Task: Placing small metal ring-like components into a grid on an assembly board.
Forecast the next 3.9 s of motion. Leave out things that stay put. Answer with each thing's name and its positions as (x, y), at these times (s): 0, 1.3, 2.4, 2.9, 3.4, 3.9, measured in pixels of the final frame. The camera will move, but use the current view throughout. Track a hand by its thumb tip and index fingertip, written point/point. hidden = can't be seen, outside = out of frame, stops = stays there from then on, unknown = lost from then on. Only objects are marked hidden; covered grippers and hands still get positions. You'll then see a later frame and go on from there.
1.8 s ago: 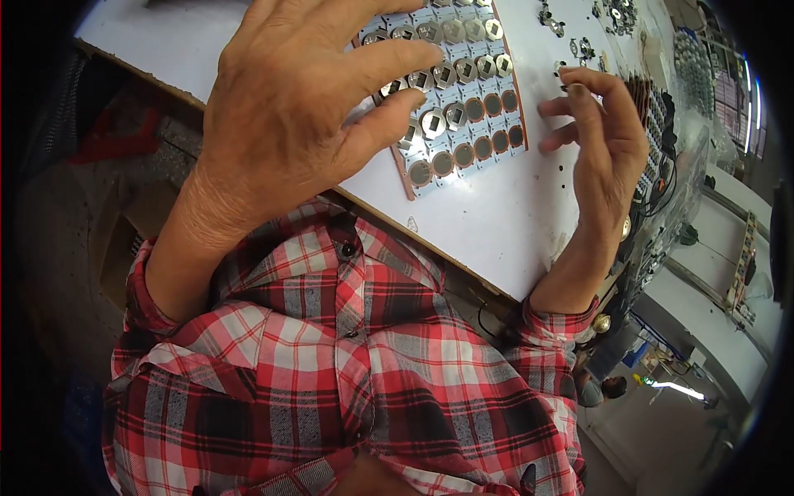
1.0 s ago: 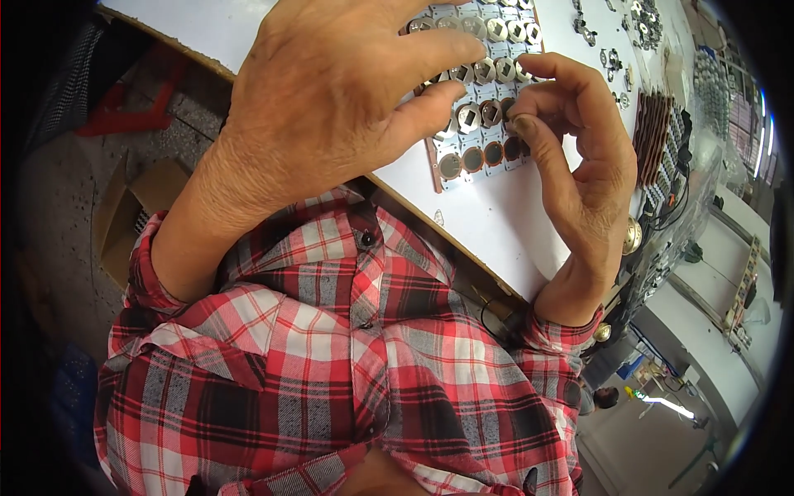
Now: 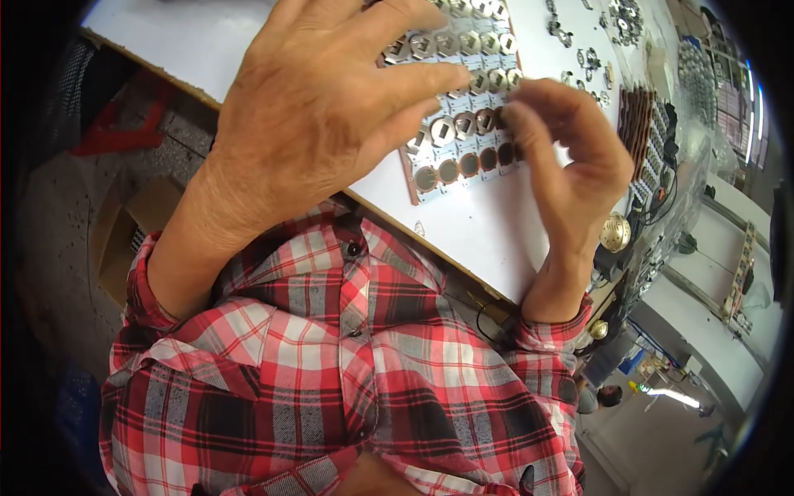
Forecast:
silver metal ring clip: hidden (546, 112) (503, 112) (504, 105) stops
silver metal ring clip: hidden hidden hidden hidden (596, 101) (572, 89)
left hand: (439, 84)/(479, 53) (419, 102)/(430, 61) (401, 128)/(433, 60) (393, 143)/(439, 69) (391, 136)/(434, 65) (400, 130)/(435, 62)
right hand: (521, 111)/(527, 81) (562, 112)/(551, 97) (507, 122)/(508, 101) (554, 109)/(558, 87) (598, 102)/(593, 104) (580, 93)/(580, 92)

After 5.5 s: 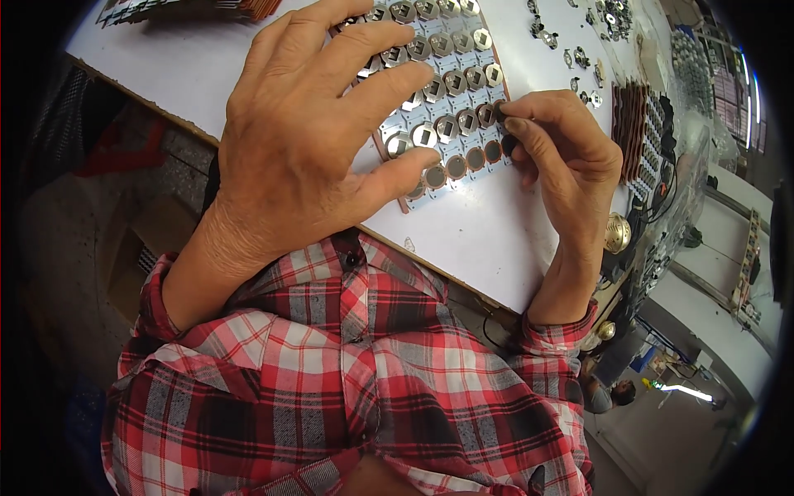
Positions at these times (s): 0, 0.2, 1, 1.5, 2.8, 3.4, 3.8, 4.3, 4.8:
silver metal ring clip: (501, 112) (511, 117) (504, 112) (504, 110) (506, 88) stops
silver metal ring clip: hidden hidden hidden hidden (589, 96) (556, 108) (528, 88) (538, 102) (543, 101)
light blue circuit board panel: (433, 99) (433, 99) (433, 99) (433, 99) (424, 80) (435, 70) (434, 57) (452, 78) (452, 78)
right hand: (520, 119)/(507, 104) (527, 119)/(515, 107) (516, 115)/(509, 101) (508, 117)/(516, 80) (599, 102)/(598, 92) (566, 106)/(564, 104) (559, 103)/(560, 94) (543, 102)/(542, 93) (556, 107)/(551, 93)

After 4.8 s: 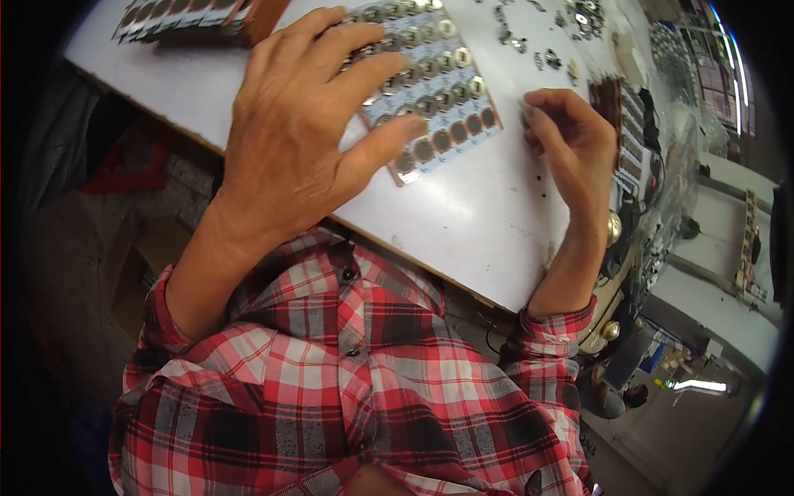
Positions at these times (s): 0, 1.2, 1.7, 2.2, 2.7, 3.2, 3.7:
silver metal ring clip: (524, 105) (422, 167) stops
silver metal ring clip: hidden hidden hidden hidden (545, 116) (540, 120) (456, 161)
left hand: (392, 123)/(407, 57) (400, 131)/(410, 56) (404, 141)/(415, 65) (412, 128)/(456, 62) (363, 141)/(408, 71) (366, 138)/(416, 71) (413, 123)/(428, 69)
right hand: (536, 110)/(530, 97) (436, 173)/(435, 158) (436, 186)/(432, 168) (436, 186)/(434, 166) (585, 112)/(583, 91) (545, 121)/(549, 123) (469, 157)/(460, 145)

